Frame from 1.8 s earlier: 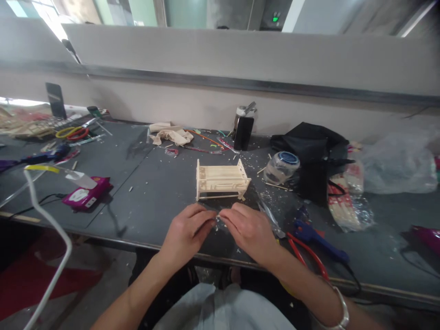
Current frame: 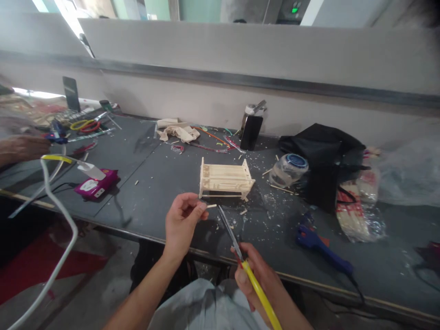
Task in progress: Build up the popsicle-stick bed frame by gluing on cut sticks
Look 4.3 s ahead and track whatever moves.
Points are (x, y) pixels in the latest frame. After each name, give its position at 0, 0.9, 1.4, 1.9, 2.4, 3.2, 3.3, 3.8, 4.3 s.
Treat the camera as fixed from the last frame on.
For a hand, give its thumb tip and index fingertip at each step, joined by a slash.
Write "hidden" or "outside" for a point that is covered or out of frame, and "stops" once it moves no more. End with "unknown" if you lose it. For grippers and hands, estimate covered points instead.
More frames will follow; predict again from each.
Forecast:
scissors with red and yellow handles: (243, 262) (228, 241) (221, 231) (220, 229) (220, 227) (225, 253) (229, 260) (254, 277) (276, 287)
short wooden stick piece: (210, 206) (207, 192) (207, 187) (206, 187) (208, 187) (206, 196) (209, 203) (229, 229) (254, 247)
left hand: (205, 204)/(197, 198) (198, 193)/(195, 188) (202, 190)/(201, 183) (202, 190)/(201, 185) (202, 189)/(201, 186) (204, 203)/(207, 196) (208, 208)/(213, 204) (228, 233)/(231, 242) (256, 249)/(256, 263)

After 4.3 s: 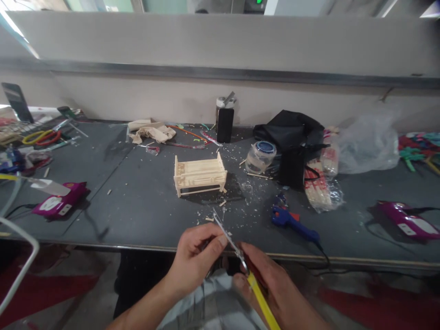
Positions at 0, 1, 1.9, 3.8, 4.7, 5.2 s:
scissors with red and yellow handles: (247, 269) (264, 280) (271, 283) (261, 224) stops
blue hot glue gun: (289, 220) (289, 220) (289, 220) hidden (222, 199) (217, 200)
short wooden stick piece: (225, 237) hidden (237, 244) (189, 182) (187, 183) hidden
left hand: (226, 238)/(229, 251) (249, 258)/(248, 274) (240, 241)/(245, 255) (187, 187)/(189, 181) (185, 185)/(187, 183) (182, 188)/(184, 189)
right hand: (238, 275)/(229, 247) (262, 283)/(246, 255) (264, 276)/(251, 262) unknown

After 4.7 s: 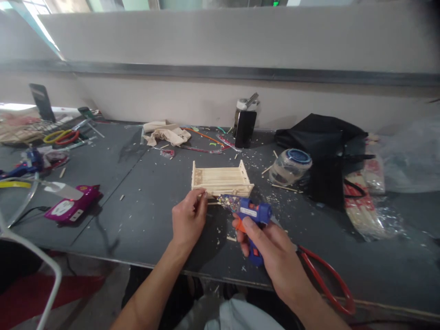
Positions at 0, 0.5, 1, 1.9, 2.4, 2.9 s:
blue hot glue gun: (253, 218) (243, 218) (234, 219) (221, 219) (217, 218) (224, 220)
left hand: (205, 196)/(207, 193) (202, 200)/(204, 201) (199, 201)/(200, 204) stops
right hand: (244, 217)/(236, 225) (237, 221)/(234, 235) (233, 222)/(235, 246) (227, 222)/(235, 250) (224, 219)/(230, 238) (226, 221)/(225, 217)

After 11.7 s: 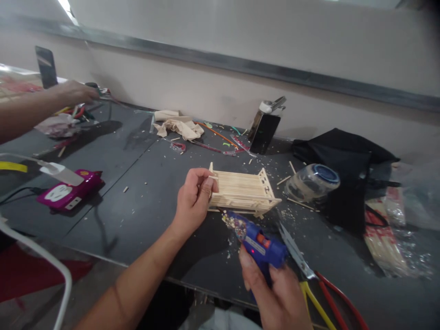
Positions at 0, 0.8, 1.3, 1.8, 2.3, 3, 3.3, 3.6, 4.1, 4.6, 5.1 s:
blue hot glue gun: (262, 248) (263, 242) (264, 241) (263, 245) (259, 278) (254, 294) stops
short wooden stick piece: (213, 178) (213, 177) (213, 177) (213, 176) (216, 237) (226, 231) (227, 220) (228, 220) (227, 211) (222, 199) (221, 197)
left hand: (211, 179)/(212, 179) (211, 180)/(212, 179) (211, 180)/(212, 179) (211, 180)/(211, 179) (212, 228)/(209, 238) (224, 232)/(222, 237) (225, 224)/(225, 227) (224, 227)/(226, 224) (217, 217)/(217, 212) (214, 206)/(219, 181) (214, 206)/(223, 191)
right hand: (246, 258)/(244, 247) (249, 258)/(244, 250) (248, 254)/(245, 251) (248, 259)/(247, 245) (277, 290)/(259, 261) (232, 238)/(225, 234) (231, 228)/(225, 227) (231, 223)/(226, 224) (236, 212)/(229, 209) (235, 202)/(229, 202) (234, 200)/(228, 201)

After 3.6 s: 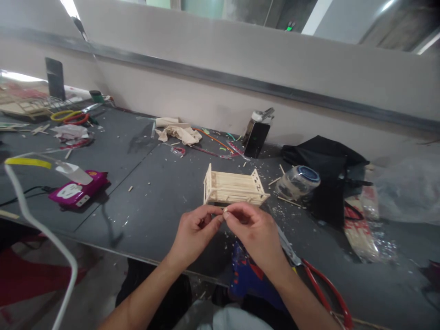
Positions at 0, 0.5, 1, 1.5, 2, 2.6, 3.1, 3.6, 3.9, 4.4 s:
short wooden stick piece: (225, 212) (224, 205) (220, 195) (219, 194) (219, 193) (219, 194) (219, 194) (220, 194) (219, 193) (222, 196)
left hand: (222, 218)/(223, 217) (215, 211)/(216, 206) (213, 201)/(217, 179) (213, 201)/(220, 188) (213, 201)/(220, 189) (213, 202)/(220, 189) (214, 202)/(220, 186) (213, 200)/(219, 187) (209, 200)/(212, 179) (207, 253)/(207, 234)
right hand: (227, 214)/(224, 215) (232, 205)/(226, 203) (231, 197)/(226, 197) (230, 196)/(225, 197) (230, 196)/(225, 197) (228, 196)/(226, 198) (240, 209)/(235, 203) (234, 206)/(224, 194) (234, 205)/(224, 194) (285, 308)/(268, 286)

